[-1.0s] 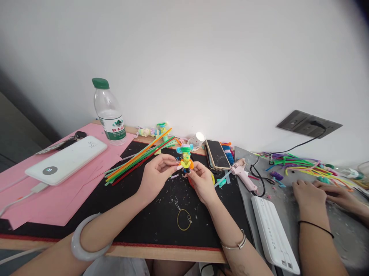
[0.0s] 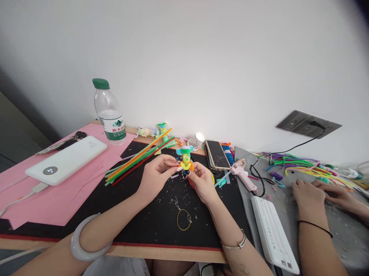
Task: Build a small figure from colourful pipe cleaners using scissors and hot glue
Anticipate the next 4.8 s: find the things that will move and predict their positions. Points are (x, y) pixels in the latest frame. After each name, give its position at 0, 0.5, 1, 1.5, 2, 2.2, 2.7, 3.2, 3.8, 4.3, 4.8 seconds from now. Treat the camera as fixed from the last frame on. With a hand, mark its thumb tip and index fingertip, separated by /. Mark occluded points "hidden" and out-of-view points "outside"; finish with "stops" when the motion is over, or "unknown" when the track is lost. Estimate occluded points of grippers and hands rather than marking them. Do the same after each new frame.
small multicoloured pipe cleaner figure: (186, 161) (192, 158) (185, 160) (184, 162) (185, 160) (191, 157) (188, 163) (173, 146) (168, 149) (171, 148) (177, 155)
left hand: (181, 168)/(176, 162) (179, 165)/(176, 158) (180, 169)/(181, 165) (179, 171)/(183, 167) (179, 170)/(181, 165) (180, 169)/(180, 163) (182, 169)/(184, 162) (173, 155)/(172, 156) (176, 160)/(172, 157) (178, 161)/(172, 159) (181, 167)/(178, 164)
right hand: (186, 172)/(188, 170) (192, 167)/(192, 164) (187, 170)/(187, 167) (185, 172)/(186, 170) (186, 169)/(186, 168) (190, 166)/(190, 163) (182, 169)/(181, 173) (190, 165)/(184, 174) (191, 168)/(192, 178) (192, 168)/(194, 159) (214, 160)/(206, 159)

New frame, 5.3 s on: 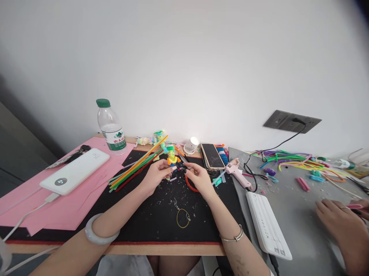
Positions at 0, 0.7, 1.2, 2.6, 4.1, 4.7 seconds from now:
small multicoloured pipe cleaner figure: (172, 159) (175, 163) (177, 165) (168, 157) (159, 149) (174, 165)
left hand: (176, 168)/(174, 166) (179, 174)/(172, 172) (177, 177)/(172, 174) (174, 165)/(170, 164) (166, 160)/(163, 159) (175, 172)/(171, 180)
right hand: (184, 170)/(183, 166) (179, 174)/(180, 170) (179, 174)/(178, 174) (188, 170)/(186, 165) (199, 162)/(210, 150) (198, 163)/(195, 168)

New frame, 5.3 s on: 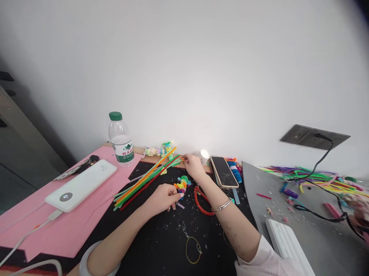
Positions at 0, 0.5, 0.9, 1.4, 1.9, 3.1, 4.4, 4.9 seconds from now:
long red pipe cleaner: (149, 182) (149, 182) (149, 182) (149, 182) (154, 171) (161, 161) (194, 192) (207, 199)
bunch of green, orange and grey pipe cleaners: (146, 179) (146, 179) (146, 179) (141, 180) (138, 181) (151, 190) stops
left hand: (184, 194)/(175, 202) (185, 195)/(174, 206) (185, 194)/(175, 205) (163, 174)/(164, 167) (161, 171)/(164, 169) (146, 162)/(147, 162) (159, 163)/(157, 167) (173, 174)/(172, 179)
right hand: (187, 162)/(181, 158) (166, 170)/(165, 170) (168, 170)/(164, 172) (174, 161)/(168, 160) (174, 163)/(172, 164) (203, 172)/(200, 179) (190, 179)/(189, 189) (177, 188)/(178, 185)

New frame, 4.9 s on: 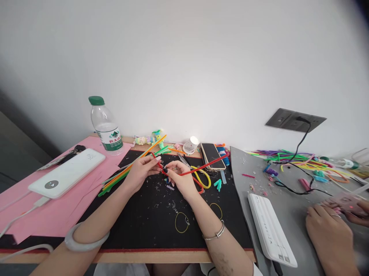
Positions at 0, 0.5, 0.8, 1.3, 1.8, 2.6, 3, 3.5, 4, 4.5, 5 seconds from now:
long red pipe cleaner: (187, 172) (196, 171) (198, 165) (195, 155) (188, 158) (194, 160) (196, 159) (196, 164) (201, 163) (208, 167) (206, 167)
left hand: (162, 158)/(162, 163) (159, 156)/(159, 158) (160, 157)/(157, 164) (162, 158)/(162, 162) (172, 175)/(164, 181) (169, 170)/(169, 166) (168, 169)/(169, 171) (170, 168)/(170, 161) (168, 164)/(163, 171) (161, 158)/(159, 164) (161, 157)/(164, 162)
right hand: (165, 170)/(167, 168) (169, 166)/(171, 167) (170, 168)/(171, 165) (172, 163)/(173, 163) (176, 163)/(181, 176) (177, 162)/(174, 176) (176, 163)/(174, 176) (180, 161)/(176, 171) (173, 167)/(172, 179) (176, 166)/(174, 177) (174, 165)/(174, 176)

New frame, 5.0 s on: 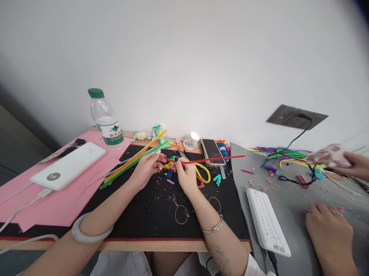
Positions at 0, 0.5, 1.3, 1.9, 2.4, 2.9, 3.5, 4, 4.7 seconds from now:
long red pipe cleaner: (206, 160) (202, 159) (191, 152) (203, 156) (205, 155) (203, 153) (204, 151) (203, 160) (207, 160)
left hand: (162, 152)/(164, 157) (171, 160)/(165, 168) (173, 167)/(168, 174) (171, 165)/(169, 165) (170, 165)/(171, 166) (170, 166)/(172, 168) (169, 167)/(173, 169) (173, 164)/(173, 159) (168, 157)/(169, 156)
right hand: (174, 159)/(175, 170) (180, 157)/(178, 170) (175, 160)/(178, 173) (178, 158)/(178, 172) (176, 160)/(176, 173) (176, 160)/(177, 172) (175, 161)/(177, 173) (178, 158)/(177, 167) (181, 158)/(181, 166)

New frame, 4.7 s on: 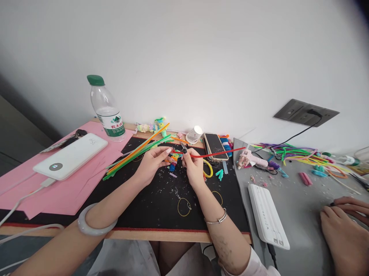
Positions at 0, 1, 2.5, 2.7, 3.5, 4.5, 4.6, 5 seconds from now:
long red pipe cleaner: (212, 155) (212, 155) (213, 159) (213, 159) (198, 140) (212, 146) (216, 142) (176, 136)
left hand: (172, 150)/(172, 149) (173, 153)/(170, 162) (170, 149)/(169, 157) (170, 148)/(168, 156) (180, 166)/(171, 174) (174, 152)/(171, 157) (174, 153)/(171, 159) (181, 173)/(174, 178)
right hand: (185, 151)/(185, 160) (178, 155)/(179, 163) (180, 154)/(178, 162) (178, 154)/(176, 162) (183, 153)/(183, 165) (179, 153)/(176, 158) (179, 153)/(177, 160) (176, 157)/(180, 169)

